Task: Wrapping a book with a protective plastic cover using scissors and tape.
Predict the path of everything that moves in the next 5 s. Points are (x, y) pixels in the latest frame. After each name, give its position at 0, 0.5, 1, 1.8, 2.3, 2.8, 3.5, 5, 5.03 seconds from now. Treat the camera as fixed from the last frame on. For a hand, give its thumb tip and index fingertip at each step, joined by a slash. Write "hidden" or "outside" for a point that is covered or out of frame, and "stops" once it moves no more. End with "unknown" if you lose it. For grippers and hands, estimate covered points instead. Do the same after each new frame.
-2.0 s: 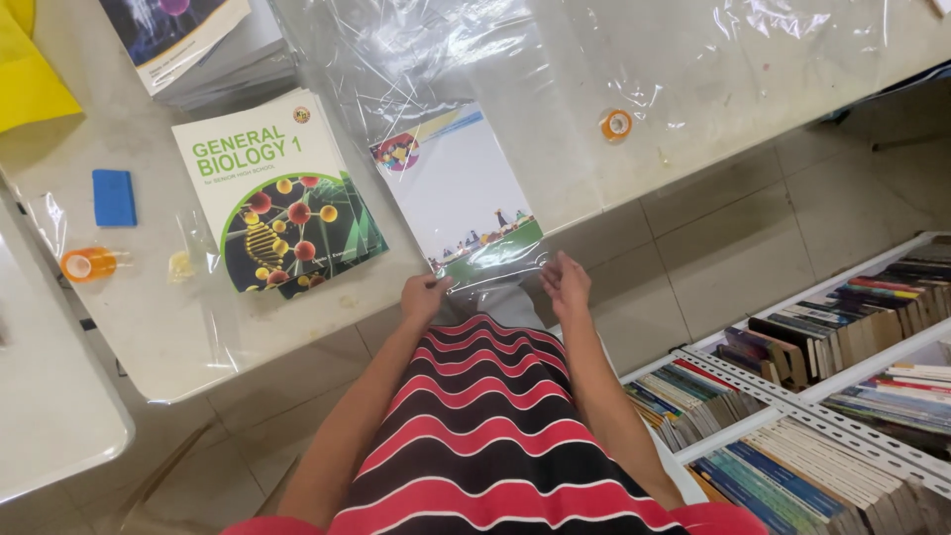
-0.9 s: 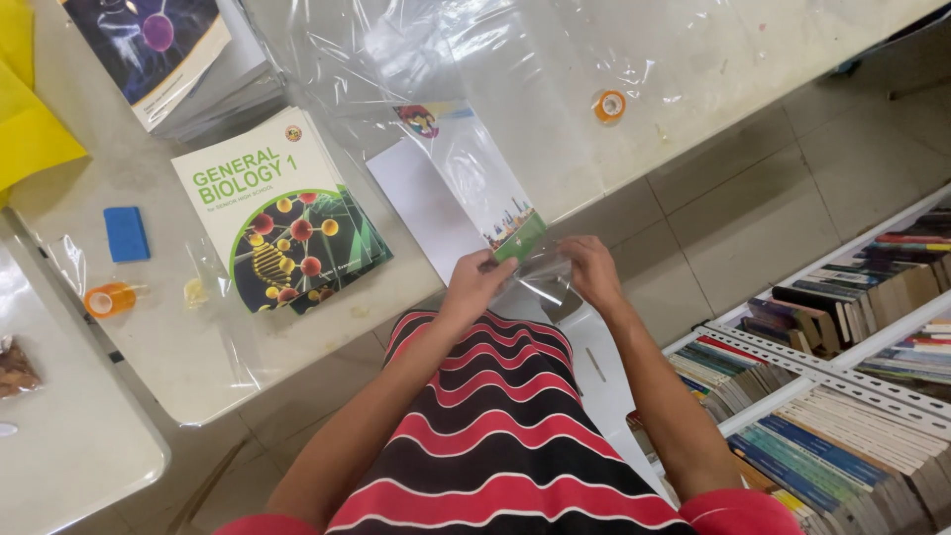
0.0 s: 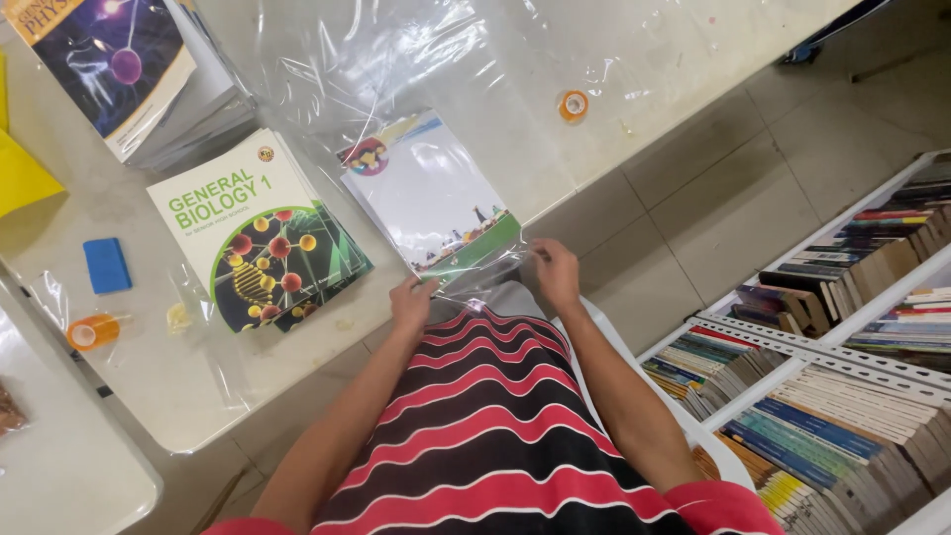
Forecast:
English 7 book with white and green cover: (428, 198) (439, 123) (408, 120) (440, 134) (443, 137) (446, 137) (449, 136) (483, 119) (485, 118)
clear plastic cover sheet: (398, 110) (413, 54) (391, 33) (420, 67) (429, 77) (431, 74) (437, 71) (456, 50) (457, 50)
left hand: (435, 280)/(429, 277) (428, 201)/(423, 202) (464, 131)/(462, 146) (410, 208)/(411, 219) (410, 215)/(414, 225) (418, 221)/(414, 225) (415, 221)/(414, 229) (578, 183)/(575, 177) (578, 185)/(576, 178)
right hand: (534, 253)/(535, 240) (531, 193)/(534, 192) (534, 181)/(534, 178) (513, 244)/(514, 238) (517, 235)/(525, 226) (539, 231)/(536, 234) (519, 237)/(521, 244) (582, 200)/(588, 189) (586, 200)/(592, 190)

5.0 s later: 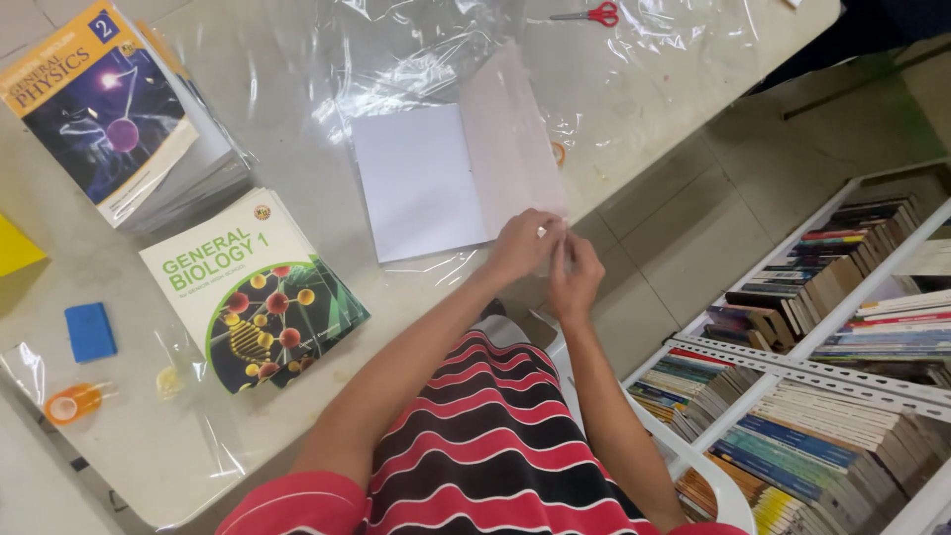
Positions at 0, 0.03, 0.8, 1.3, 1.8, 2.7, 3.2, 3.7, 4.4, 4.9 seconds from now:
English 7 book with white and green cover: (464, 166) (466, 166) (464, 167) (469, 176) (462, 183) (469, 174) (469, 175) (458, 178) (444, 180) (447, 181)
clear plastic cover sheet: (438, 104) (439, 103) (447, 101) (461, 93) (454, 95) (434, 80) (431, 82) (423, 86) (415, 88) (414, 86)
left hand: (555, 227)/(551, 220) (554, 229)/(552, 222) (389, 252)/(364, 231) (384, 254)/(363, 235) (387, 260)/(348, 241) (397, 256)/(366, 248) (388, 244)/(380, 246) (379, 253)/(390, 251) (370, 258)/(382, 252) (373, 258)/(384, 252)
right hand: (558, 242)/(564, 232) (562, 242)/(567, 233) (571, 200)/(578, 195) (583, 217)/(584, 220) (568, 206)/(570, 203) (557, 151)/(573, 125) (461, 227)/(460, 190) (445, 275)/(428, 219) (430, 266)/(404, 249) (434, 246)/(436, 225)

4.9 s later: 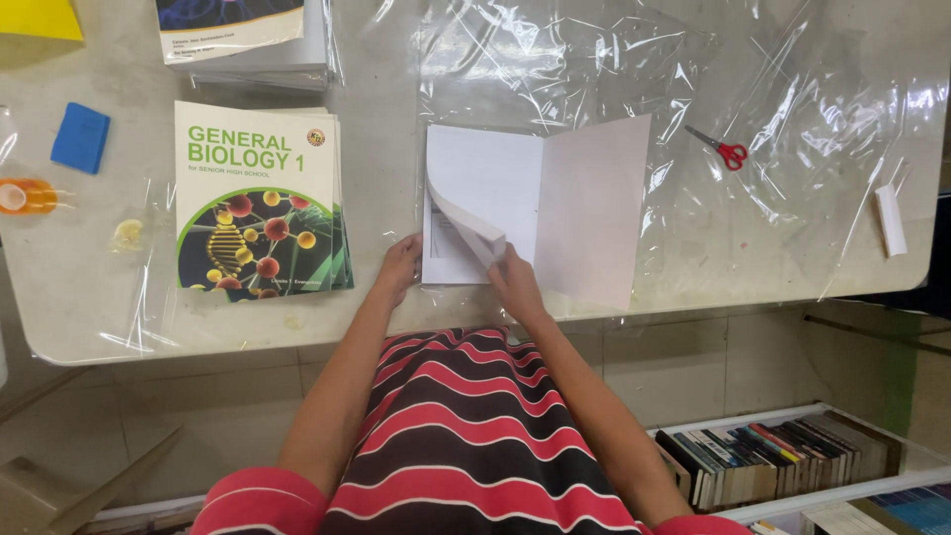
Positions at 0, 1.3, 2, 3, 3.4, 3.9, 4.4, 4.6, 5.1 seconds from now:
English 7 book with white and green cover: (530, 211) (492, 220) (490, 218) (487, 219) (538, 203) (542, 203) (527, 206) stops
clear plastic cover sheet: (547, 111) (502, 124) (479, 124) (483, 120) (532, 101) (530, 105) (518, 104) (510, 116) (510, 116)
left hand: (422, 239)/(432, 237) (433, 249)/(445, 249) (428, 240)/(448, 244) (423, 230)/(449, 235) (436, 238)/(444, 241) (443, 196)/(442, 205) (423, 216)/(425, 222) (428, 213)/(412, 205) (420, 235)/(388, 202)
right hand: (492, 265)/(502, 246) (462, 301)/(462, 261) (438, 309)/(449, 256) (489, 268)/(491, 242) (610, 262)/(612, 243) (619, 257)/(629, 257) (547, 221)/(571, 182) (466, 251)/(481, 197) (616, 214)/(650, 200)

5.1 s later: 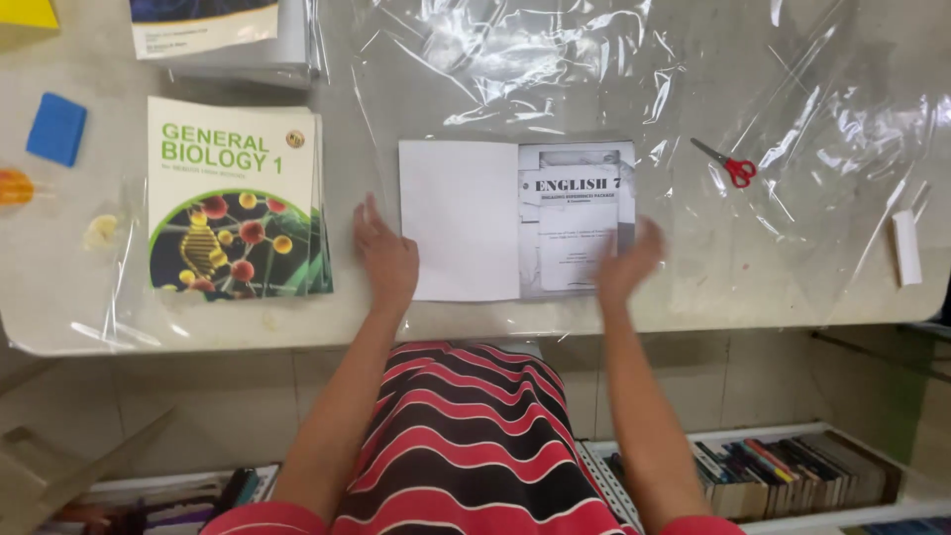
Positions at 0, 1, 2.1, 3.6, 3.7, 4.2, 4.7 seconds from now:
English 7 book with white and green cover: (517, 220) (489, 225) stops
clear plastic cover sheet: (513, 119) (513, 119) (503, 144) (492, 139) stops
left hand: (406, 241)/(375, 206) (484, 305)/(471, 259) (391, 293)/(371, 297) (403, 332)/(404, 300) (399, 330)/(403, 298) (372, 236)/(329, 215) (385, 256)/(382, 215)
right hand: (610, 232)/(646, 220) (633, 274)/(657, 257) (645, 245)/(648, 246) (488, 296)/(482, 255) (464, 309)/(455, 262) (460, 310)/(438, 263) (459, 315)/(438, 267)

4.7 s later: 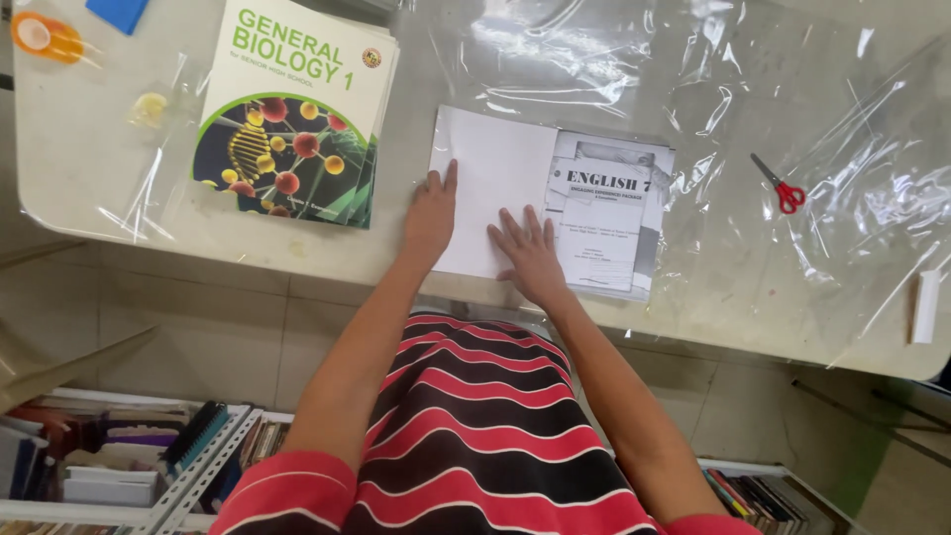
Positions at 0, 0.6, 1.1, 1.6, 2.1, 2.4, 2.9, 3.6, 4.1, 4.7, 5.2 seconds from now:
clear plastic cover sheet: (562, 107) (565, 125) (576, 138) (554, 189) (560, 166) (566, 161) (559, 143) (565, 131) (540, 139) (553, 145) (566, 158)
left hand: (440, 204)/(448, 161) (445, 205)/(453, 169) (461, 174)/(464, 146) unknown
right hand: (501, 280)/(492, 226) (418, 293)/(440, 296) (440, 300)/(435, 310) (433, 299)/(428, 307) (435, 298)/(429, 305) (454, 310)/(446, 311) (456, 311)/(444, 314) (462, 313)/(452, 313) (459, 316)/(450, 314) (449, 318)/(438, 320) (450, 325)/(441, 327)

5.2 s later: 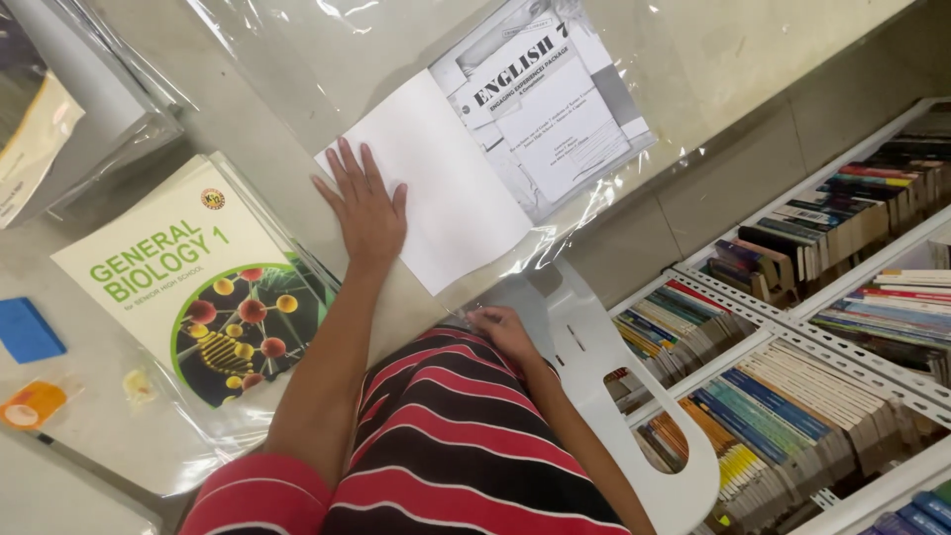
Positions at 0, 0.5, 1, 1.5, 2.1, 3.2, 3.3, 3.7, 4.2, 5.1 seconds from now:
English 7 book with white and green cover: (483, 146) (479, 144) (471, 136) (479, 134) (470, 144) (440, 161) (441, 160) (497, 124) (475, 146) (439, 175)
clear plastic cover sheet: (431, 97) (447, 85) (444, 44) stops
left hand: (404, 184)/(360, 145) (408, 186)/(364, 153) (461, 233)/(414, 207) (463, 240)/(416, 210) (461, 236)/(417, 205) (437, 240)/(425, 212) (438, 243)/(417, 211) (434, 243)/(421, 211) (436, 239)/(422, 213) (441, 337)/(410, 315)
right hand: (471, 315)/(466, 320) (560, 273)/(555, 272) (614, 156)/(645, 123) (621, 145)/(638, 117) (588, 188)/(597, 160) (441, 252)/(451, 250) (448, 242)/(456, 243) (629, 145)/(637, 144) (459, 291)/(427, 236) (449, 284)/(431, 247)

